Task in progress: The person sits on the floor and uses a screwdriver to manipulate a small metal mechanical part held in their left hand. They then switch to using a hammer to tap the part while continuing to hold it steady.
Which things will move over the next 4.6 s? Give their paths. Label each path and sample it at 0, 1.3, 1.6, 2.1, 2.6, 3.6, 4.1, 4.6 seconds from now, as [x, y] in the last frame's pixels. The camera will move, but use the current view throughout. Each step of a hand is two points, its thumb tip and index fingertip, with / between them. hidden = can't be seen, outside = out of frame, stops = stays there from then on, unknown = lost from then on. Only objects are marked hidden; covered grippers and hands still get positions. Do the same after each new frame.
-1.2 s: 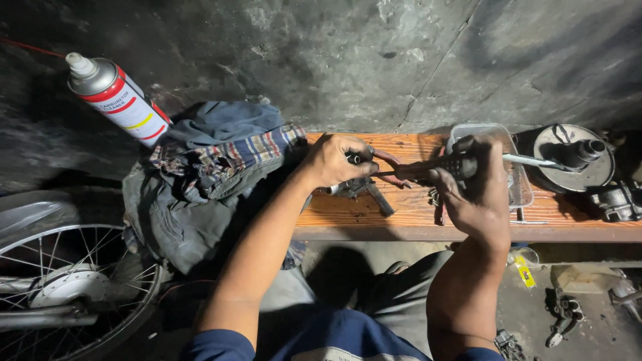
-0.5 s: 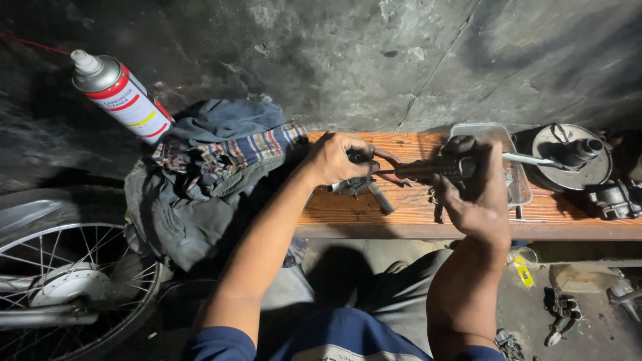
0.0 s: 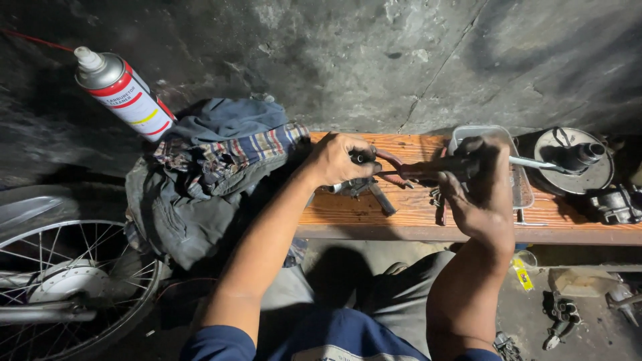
dark-handled screwdriver: [428, 169] [430, 173] [430, 173] [429, 173] [426, 170] [436, 171] [442, 173] [453, 174]
left hand: [376, 171]/[370, 165] [376, 168]/[370, 163] [379, 167]/[369, 167] [378, 167]/[369, 168] [380, 165]/[371, 167] [381, 163]/[374, 162] [381, 159]/[377, 158] [378, 161]/[378, 154]
right hand: [438, 173]/[467, 151] [433, 183]/[463, 156] [443, 167]/[469, 154] [438, 166]/[469, 148] [426, 174]/[462, 152] [444, 176]/[477, 154] [450, 172]/[480, 158] [475, 179]/[504, 168]

